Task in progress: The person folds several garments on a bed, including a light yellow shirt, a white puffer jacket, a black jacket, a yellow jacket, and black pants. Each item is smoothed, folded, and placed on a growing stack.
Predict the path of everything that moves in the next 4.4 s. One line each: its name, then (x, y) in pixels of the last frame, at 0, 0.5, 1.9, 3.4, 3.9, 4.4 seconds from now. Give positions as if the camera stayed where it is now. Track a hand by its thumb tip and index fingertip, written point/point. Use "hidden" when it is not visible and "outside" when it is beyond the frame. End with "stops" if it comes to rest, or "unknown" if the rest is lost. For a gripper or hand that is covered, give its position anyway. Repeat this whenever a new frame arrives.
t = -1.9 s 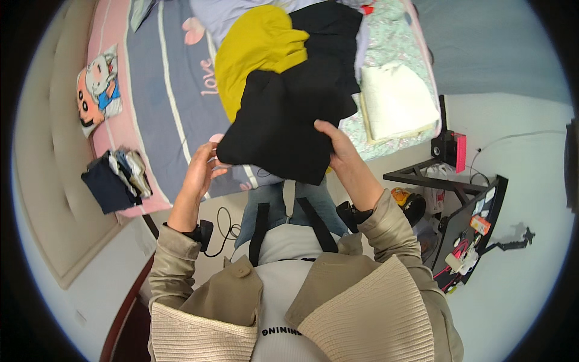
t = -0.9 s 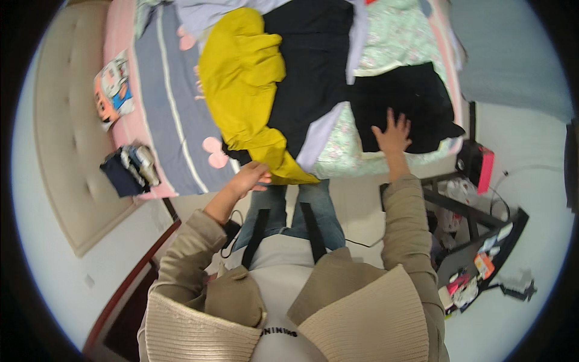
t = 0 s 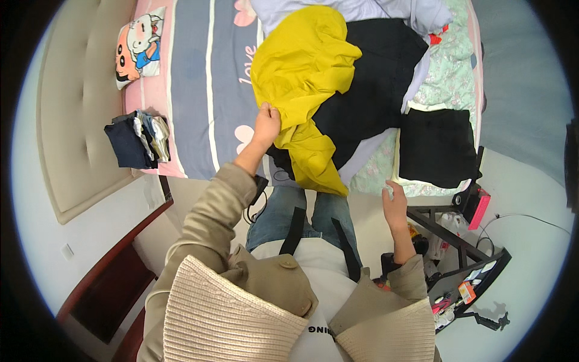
yellow jacket: (303, 86) (240, 143) (375, 180) (280, 161) (279, 145) (287, 142)
left hand: (274, 109)/(273, 111) (154, 119)/(171, 117) (320, 243)/(319, 198) (220, 183)/(220, 186) (226, 184)/(220, 178) (232, 169)/(227, 162)
right hand: (384, 191)/(387, 182) (306, 193)/(310, 164) unknown

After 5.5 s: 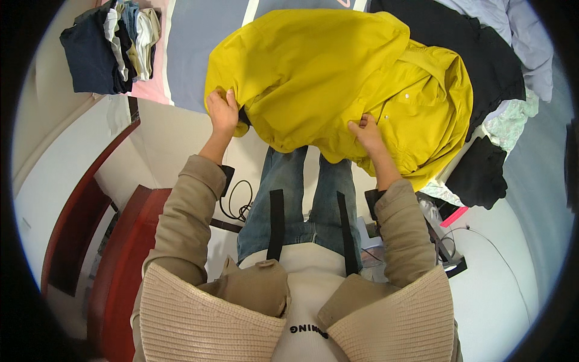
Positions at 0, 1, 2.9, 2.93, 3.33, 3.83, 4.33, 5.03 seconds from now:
yellow jacket: (339, 91) (367, 86) (393, 96) (394, 96) (403, 98) (386, 92) (438, 123) (371, 87)
left hand: (231, 91)/(222, 90) (344, 3)/(335, 5) (439, 44)/(432, 36) (443, 46)/(437, 37) (419, 32)/(409, 20) (383, 79)/(390, 64) (362, 82)/(361, 73) (315, 84)/(304, 85)
right hand: (350, 121)/(357, 115) (445, 33)/(438, 38) (384, 159)/(387, 152) (387, 161)/(390, 155) (392, 191)/(394, 184) (413, 179)/(430, 179) (518, 227)/(517, 211) (455, 121)/(457, 113)

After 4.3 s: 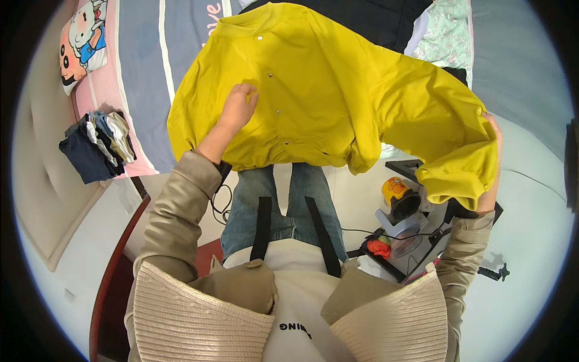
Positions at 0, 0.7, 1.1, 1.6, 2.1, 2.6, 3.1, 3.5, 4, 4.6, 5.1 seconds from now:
yellow jacket: (303, 91) (272, 95) (268, 92) (273, 95) (263, 97) (258, 103) (236, 104) (260, 101) (274, 92) (280, 97) (276, 97)
left hand: (255, 96)/(252, 90) (239, 115)/(236, 119) (229, 95)/(220, 97) (231, 90)/(224, 87) (194, 169)/(190, 175) (196, 179)/(200, 175) (202, 196)/(191, 189) (213, 151)/(214, 151) (242, 131)/(234, 115) (293, 126)/(289, 107) (301, 107)/(298, 94)
right hand: (484, 130)/(474, 114) (356, 74)/(356, 65) (383, 51)/(386, 45) (355, 133)/(352, 110) (329, 137)/(324, 119) (302, 148)/(293, 128) (300, 138)/(301, 126) (327, 97)/(332, 93) (352, 89)/(366, 82) (352, 144)/(354, 132) (329, 153)/(327, 128)

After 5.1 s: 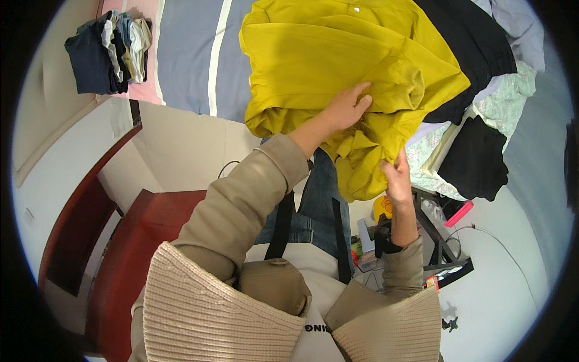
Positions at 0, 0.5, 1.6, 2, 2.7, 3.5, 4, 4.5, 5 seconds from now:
yellow jacket: (348, 77) (296, 62) outside (298, 83) (308, 93) (504, 182) (475, 150) stops
black pants: (472, 43) (472, 43) (472, 43) (472, 43) (472, 43) (472, 43) (472, 43) (415, 57) (413, 55)
left hand: (370, 100)/(368, 85) (252, 79)/(267, 80) outside (263, 91)/(260, 85) (248, 106)/(259, 112) (472, 169)/(468, 142) (431, 158)/(426, 138) (344, 109)/(321, 97) (366, 71)/(355, 75)
right hand: (381, 161)/(387, 135) (267, 136)/(263, 110) outside (327, 114)/(336, 113) (343, 127)/(337, 114) (493, 211)/(504, 207) (457, 161)/(468, 151) (459, 164)/(467, 158) (463, 168)/(470, 162)

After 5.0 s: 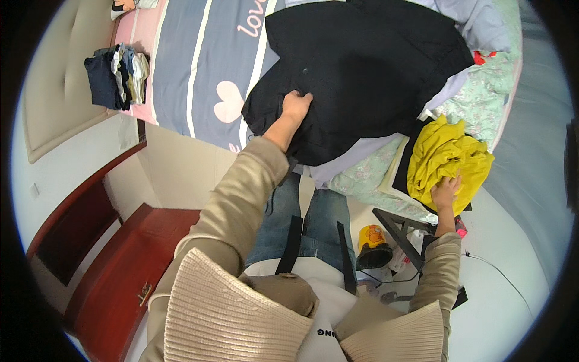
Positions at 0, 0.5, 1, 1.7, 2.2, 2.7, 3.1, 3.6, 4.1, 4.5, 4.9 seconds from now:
yellow jacket: (448, 163) (453, 182) stops
black pants: (353, 72) (309, 121) (255, 145) (246, 290) (252, 326) (226, 318) (181, 292) (174, 295) (166, 302) (189, 310) (189, 315)
left hand: (309, 94)/(301, 99) (245, 182)/(261, 173) (201, 227)/(203, 217) (212, 285)/(224, 251) (258, 345)/(248, 314) (214, 321)/(217, 301) (158, 316)/(152, 305) (155, 329)/(152, 328) (147, 322)/(142, 322) (171, 338)/(156, 329) (180, 348)/(168, 341)
right hand: (435, 187)/(444, 180) (354, 167)/(346, 175) (291, 183)/(278, 126) (260, 344)/(234, 337) (266, 346)/(254, 343) (242, 342)/(240, 338) (219, 315)/(214, 308) (195, 321)/(167, 310) (158, 330)/(152, 328) (167, 341)/(160, 341) (182, 336)/(176, 328)

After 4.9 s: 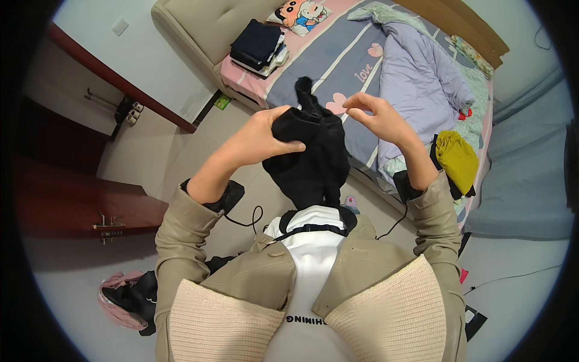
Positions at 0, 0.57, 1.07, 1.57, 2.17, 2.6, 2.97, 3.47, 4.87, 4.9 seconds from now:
black pants: (310, 154) (275, 172) (237, 151) (223, 146) (238, 154) (247, 142) (227, 185) (263, 151) (299, 98) (303, 98)
left hand: (303, 150)/(299, 127) (242, 220)/(241, 188) (169, 141)/(167, 138) (169, 141)/(168, 135) (186, 148)/(182, 139) (183, 154)/(168, 148) (176, 141)/(166, 124) (267, 114)/(251, 90) (216, 122)/(223, 88) (214, 122)/(228, 88)
right hand: (352, 113)/(348, 106) (307, 115)/(301, 99) (303, 85)/(301, 77) (321, 108)/(291, 105) (339, 95)/(337, 90) (367, 72)/(372, 64) (305, 53)/(303, 45) (251, 79)/(262, 83) (364, 86)/(374, 57) (375, 84)/(386, 53)

